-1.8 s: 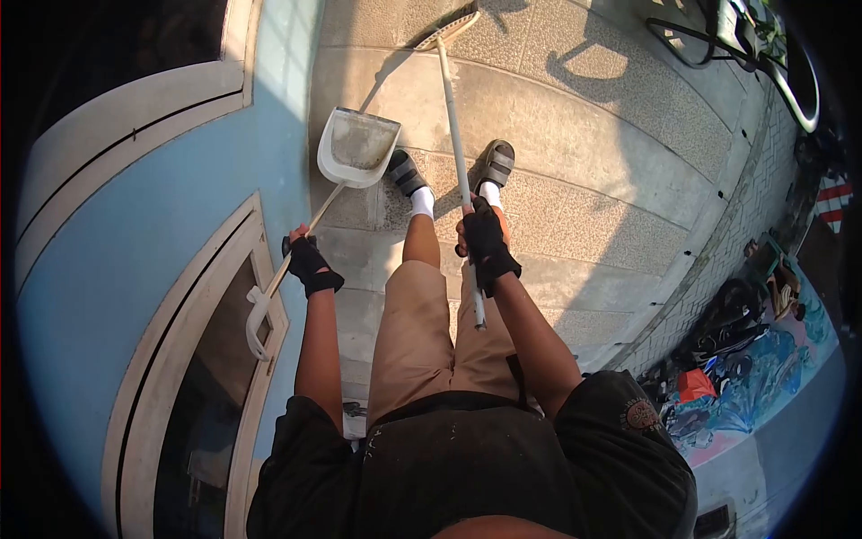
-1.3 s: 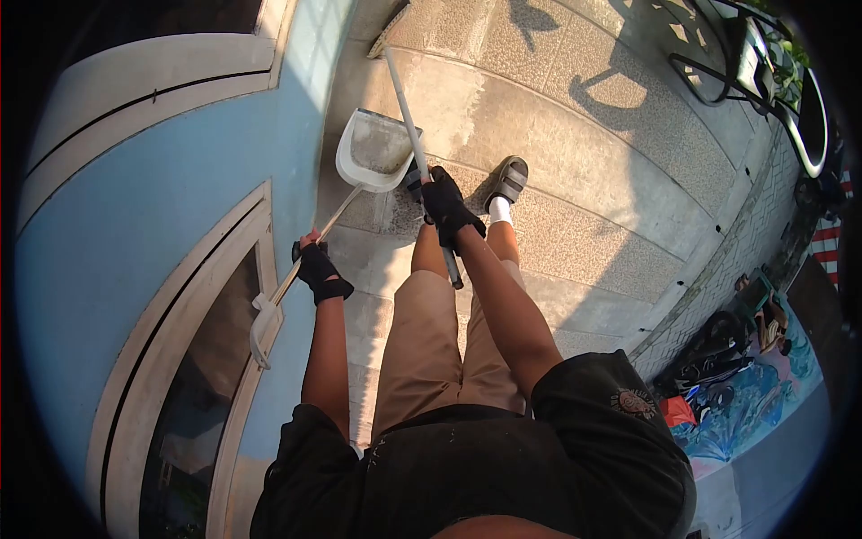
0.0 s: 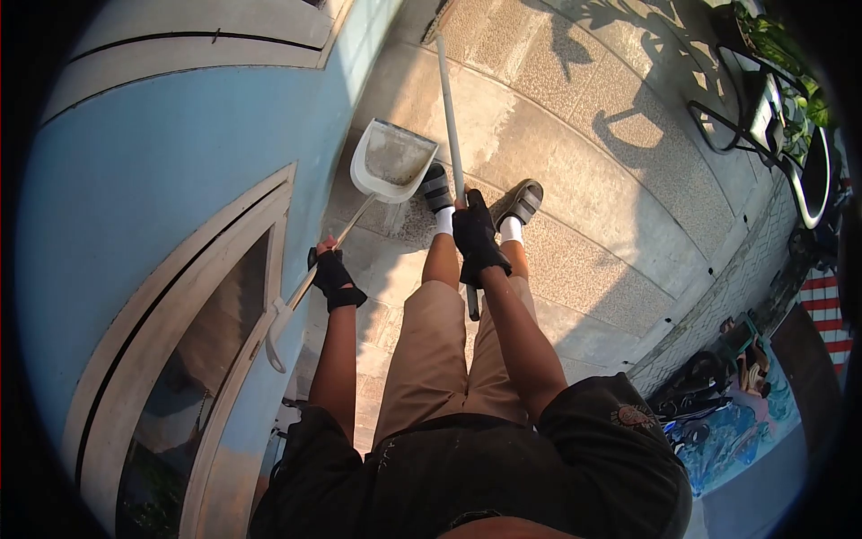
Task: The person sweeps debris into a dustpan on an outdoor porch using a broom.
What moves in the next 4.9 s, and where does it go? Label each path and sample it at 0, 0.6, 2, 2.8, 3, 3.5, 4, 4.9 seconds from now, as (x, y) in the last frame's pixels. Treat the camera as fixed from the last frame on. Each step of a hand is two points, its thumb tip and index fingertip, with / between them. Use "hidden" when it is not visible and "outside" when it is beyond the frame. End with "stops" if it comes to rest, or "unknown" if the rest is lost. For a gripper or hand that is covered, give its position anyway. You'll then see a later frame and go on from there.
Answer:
white long-handled dustpan: (392, 162) (395, 165) (453, 163) (450, 187) (448, 177) (420, 152) (392, 174) (374, 206)
white broom with dark bristles: (451, 128) (442, 124) (641, 283) (611, 287) (639, 295) (533, 231) (580, 254) (506, 274)
left hand: (317, 243)/(330, 242) (318, 242)/(330, 241) (355, 220)/(367, 222) (356, 244)/(366, 241) (359, 218)/(367, 218) (351, 171)/(349, 169) (318, 221)/(320, 218) (317, 290)/(317, 287)
right hand: (458, 201)/(463, 189) (443, 181)/(443, 173) (628, 305)/(627, 306) (596, 347)/(602, 329) (618, 323)/(620, 320) (510, 289)/(519, 271) (554, 309)/(567, 291) (566, 342)/(558, 313)

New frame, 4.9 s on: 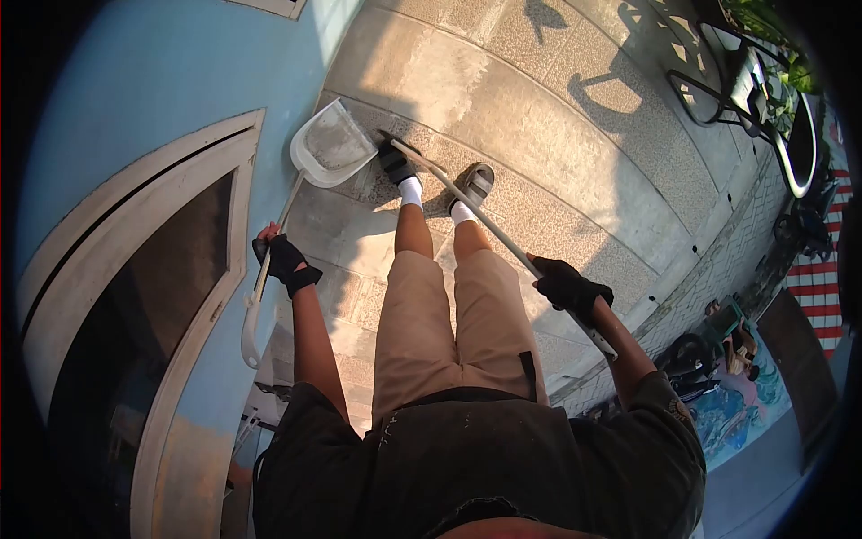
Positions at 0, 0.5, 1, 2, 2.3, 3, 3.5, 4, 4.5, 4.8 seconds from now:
white long-handled dustpan: (333, 144) (344, 183) (340, 180) (335, 159) (329, 159) (319, 170) (309, 183) (307, 181) (304, 171) (316, 162)
white broom with dark bristles: (471, 208) (486, 184) (454, 193) (434, 192) (420, 194) (396, 180) (384, 198) (379, 163) (382, 129) (393, 62)
left hand: (270, 234)/(270, 229) (289, 266)/(288, 262) (285, 266)/(284, 261) (272, 238)/(274, 231) (272, 236)/(272, 228) (266, 246)/(266, 240) (267, 258)/(266, 251) (264, 256)/(266, 249) (264, 247)/(263, 241) (268, 241)/(268, 234)
right hand: (543, 283)/(532, 253) (544, 244)/(533, 217) (514, 256)/(501, 230) (479, 264)/(468, 231) (466, 257)/(455, 228) (443, 235)/(432, 209) (431, 243)/(422, 221) (424, 201)/(412, 181) (431, 174)/(419, 158) (419, 85)/(408, 80)

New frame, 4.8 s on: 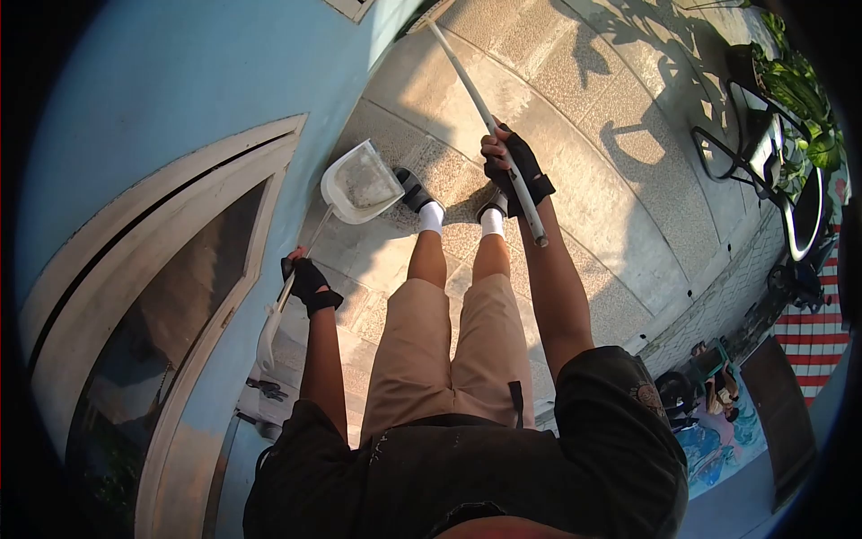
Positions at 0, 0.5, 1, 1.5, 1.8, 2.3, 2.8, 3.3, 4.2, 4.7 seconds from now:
white long-handled dustpan: (361, 183) (377, 173) (394, 160) (388, 151) (379, 164) (374, 166) (379, 168) (370, 169) (373, 177) (369, 170)
white broom with dark bristles: (477, 100) (500, 135) (579, 56) (494, 101) (518, 127) (468, 115) (498, 102) (498, 141) (485, 177) (447, 180)
left hand: (300, 261)/(300, 253) (323, 252)/(321, 243) (338, 236)/(338, 226) (334, 231)/(335, 222) (329, 239)/(331, 231) (326, 241)/(329, 234) (330, 243)/(331, 235) (324, 247)/(325, 240) (326, 253)/(326, 245) (317, 249)/(319, 240)
right hand: (500, 131)/(488, 122) (516, 172)/(511, 171) (562, 90)/(561, 87) (516, 165)/(511, 146) (538, 206)/(540, 177) (485, 181)/(485, 163) (503, 172)/(507, 153) (551, 223)/(540, 195) (548, 245)/(537, 221) (497, 240)/(484, 225)

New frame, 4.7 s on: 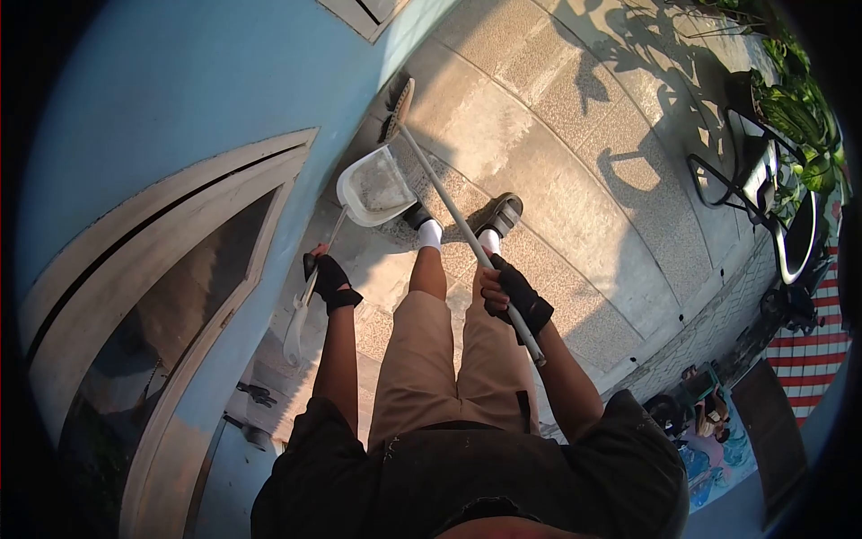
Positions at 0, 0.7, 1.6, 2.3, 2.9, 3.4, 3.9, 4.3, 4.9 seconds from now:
white long-handled dustpan: (374, 187) (380, 194) (375, 188) (379, 191) (377, 191) (382, 194) (405, 162) (411, 143) (429, 122)
white broom with dark bristles: (447, 202) (443, 167) (450, 184) (456, 203) (494, 211) (503, 218) (553, 113) (536, 202) (528, 174)
left hand: (322, 258)/(324, 249) (325, 258)/(327, 249) (321, 257)/(323, 248) (325, 257)/(327, 248) (324, 259)/(326, 250) (327, 252)/(329, 242) (335, 215)/(338, 204) (342, 184)/(347, 173) (372, 123)/(377, 117)
right hand: (490, 260)/(479, 246) (471, 218)/(465, 207) (484, 237)/(476, 223) (497, 269)/(491, 252) (531, 282)/(523, 269) (531, 287)/(532, 270) (561, 180)/(561, 158) (560, 273)/(554, 248) (536, 236)/(539, 215)

